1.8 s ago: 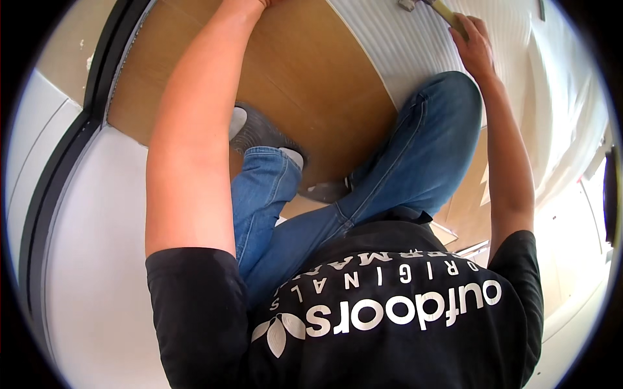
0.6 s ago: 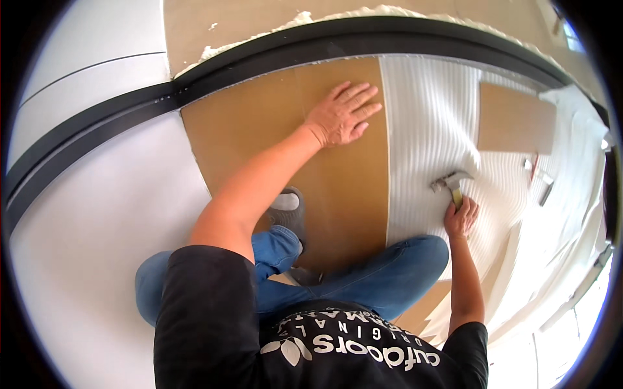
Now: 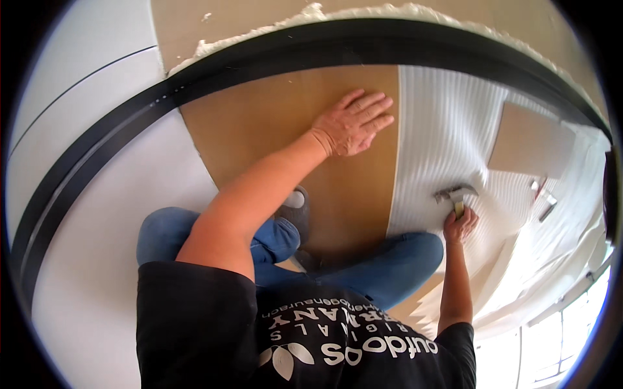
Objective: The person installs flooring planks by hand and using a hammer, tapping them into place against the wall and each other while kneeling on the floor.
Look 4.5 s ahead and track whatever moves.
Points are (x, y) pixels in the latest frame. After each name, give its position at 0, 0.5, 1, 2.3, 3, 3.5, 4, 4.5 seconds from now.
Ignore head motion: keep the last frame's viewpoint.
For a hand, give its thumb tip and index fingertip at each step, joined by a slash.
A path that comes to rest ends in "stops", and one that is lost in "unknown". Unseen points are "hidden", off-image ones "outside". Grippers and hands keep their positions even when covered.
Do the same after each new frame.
claw hammer with yellow-green handle: (459, 209) (457, 205) (456, 203) (455, 196) stops
left hand: (371, 135)/(390, 118) (362, 127)/(387, 115) (362, 125)/(387, 112) (396, 94)/(395, 64) (349, 124)/(346, 98) (349, 124)/(346, 99) (344, 120)/(346, 98) (362, 143)/(397, 138)

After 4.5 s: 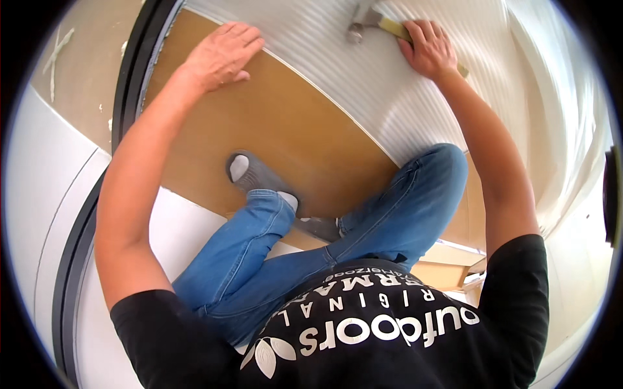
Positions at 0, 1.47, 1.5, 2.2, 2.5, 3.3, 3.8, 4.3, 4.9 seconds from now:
claw hammer with yellow-green handle: (399, 31) (371, 114) (371, 112) (370, 109) (382, 107) (389, 105) (386, 95) (384, 60) outside
left hand: (245, 71)/(264, 38) (240, 72)/(256, 44) (241, 72)/(256, 44) (237, 77)/(248, 52) (241, 74)/(254, 46) (236, 69)/(249, 47) (238, 67)/(245, 50) (268, 46)/(274, 44) (291, 53)/(281, 44)
right hand: (401, 40)/(406, 22) (360, 120)/(371, 110) (360, 120)/(371, 110) (360, 115)/(371, 109) (370, 113)/(384, 105) (385, 113)/(393, 94) (381, 105)/(389, 86) (370, 68)/(384, 53) (295, 2)/outside

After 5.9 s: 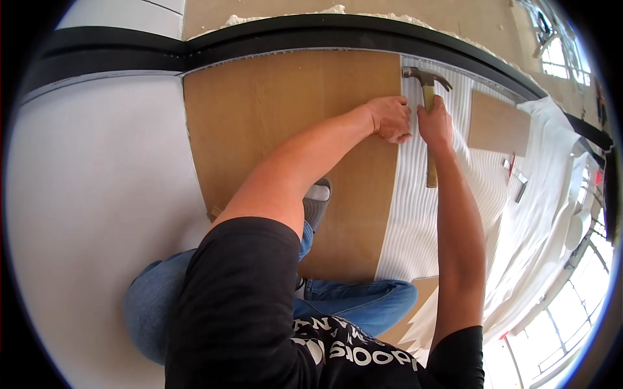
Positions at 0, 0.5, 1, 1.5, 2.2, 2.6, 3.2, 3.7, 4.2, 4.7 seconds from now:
claw hammer with yellow-green handle: (429, 103) (430, 101) (429, 97) (439, 159) (405, 224) (433, 213) (426, 217) (426, 217) (445, 236) (475, 275)
left hand: (407, 138)/(391, 130) (407, 138)/(392, 130) (406, 137)/(392, 131) (403, 136)/(391, 127) (402, 140)/(395, 131) (387, 119)/(398, 98) (370, 93)/(372, 65) (349, 129)/(354, 98) (445, 191)/(451, 193) (433, 259)/(438, 249)
right hand: (421, 107)/(435, 98) (422, 103)/(436, 94) (420, 100)/(434, 92) (428, 157)/(439, 154) (397, 228)/(406, 221) (425, 211)/(438, 207) (345, 189)/(365, 170) (423, 264)/(438, 262) (375, 304)/(374, 312) (376, 309)/(376, 317)

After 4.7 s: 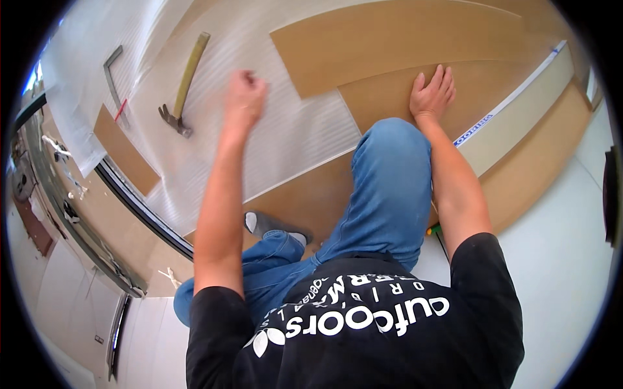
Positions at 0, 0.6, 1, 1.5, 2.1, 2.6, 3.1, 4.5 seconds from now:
long light-wood flooring plank: (399, 41) (399, 57) (238, 106) (241, 162) (247, 171) (254, 174) (256, 169) (256, 144)
left hand: (258, 79)/(247, 74) (286, 75)/(292, 81) (129, 214)/(110, 209) (173, 192)/(178, 197) (183, 184)/(183, 193) (179, 188)/(178, 197) (176, 189)/(176, 196) (193, 160)/(201, 168)
right hand: (420, 75)/(440, 67) (475, 73)/(459, 61) (384, 73)/(370, 66) (271, 173)/(262, 172) (321, 156)/(309, 162) (320, 157)/(309, 163) (318, 161)/(309, 167) (344, 133)/(349, 148)

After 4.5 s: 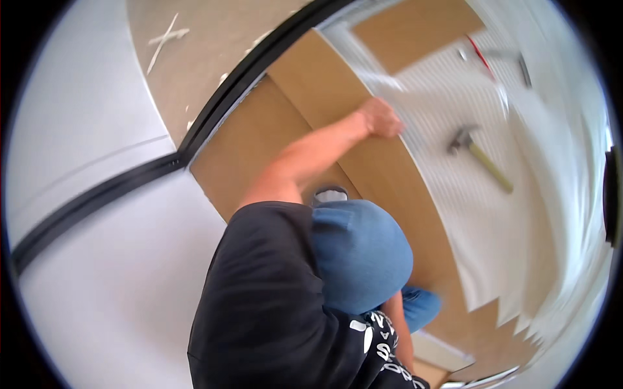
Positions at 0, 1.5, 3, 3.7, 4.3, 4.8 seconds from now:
long light-wood flooring plank: (385, 170) (369, 148) (369, 148) (371, 150) (372, 151) (375, 156)
left hand: (401, 126)/(386, 128) (287, 76)/(294, 88) (290, 79)/(290, 102) (290, 78)/(287, 101) (326, 93)/(316, 92) (358, 93)/(343, 65)
right hand: (408, 257)/(396, 262) (417, 166)/(423, 177) (415, 165)/(421, 182) stops

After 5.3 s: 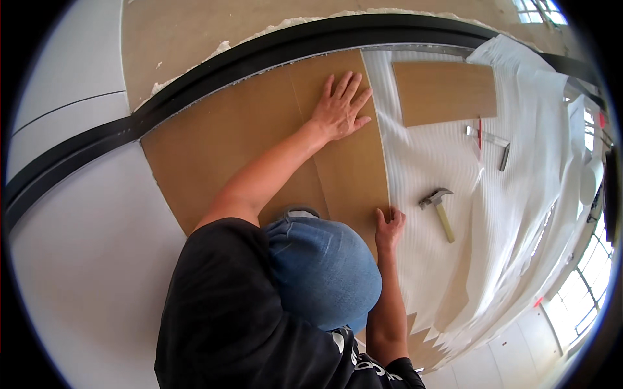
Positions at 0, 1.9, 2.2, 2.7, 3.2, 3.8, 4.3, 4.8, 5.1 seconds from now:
claw hammer with yellow-green handle: (443, 216) (443, 216) (443, 216) (431, 211) (420, 206) (438, 220) (410, 268) (404, 266) (405, 270)
long light-wood flooring plank: (354, 180) (342, 205) stops
left hand: (368, 119)/(370, 90) (356, 153)/(379, 144) (351, 152)/(377, 146) (348, 160)/(377, 152) (349, 163)/(376, 156) (346, 162)/(377, 159) (340, 152)/(374, 152) stops
right hand: (380, 210)/(390, 208) (334, 264)/(337, 266) (334, 264)/(337, 265) (335, 265)/(337, 271) (431, 208)/(437, 204) (434, 218)/(439, 216) (405, 262)/(409, 261) (401, 265)/(405, 263) (400, 266)/(404, 264)

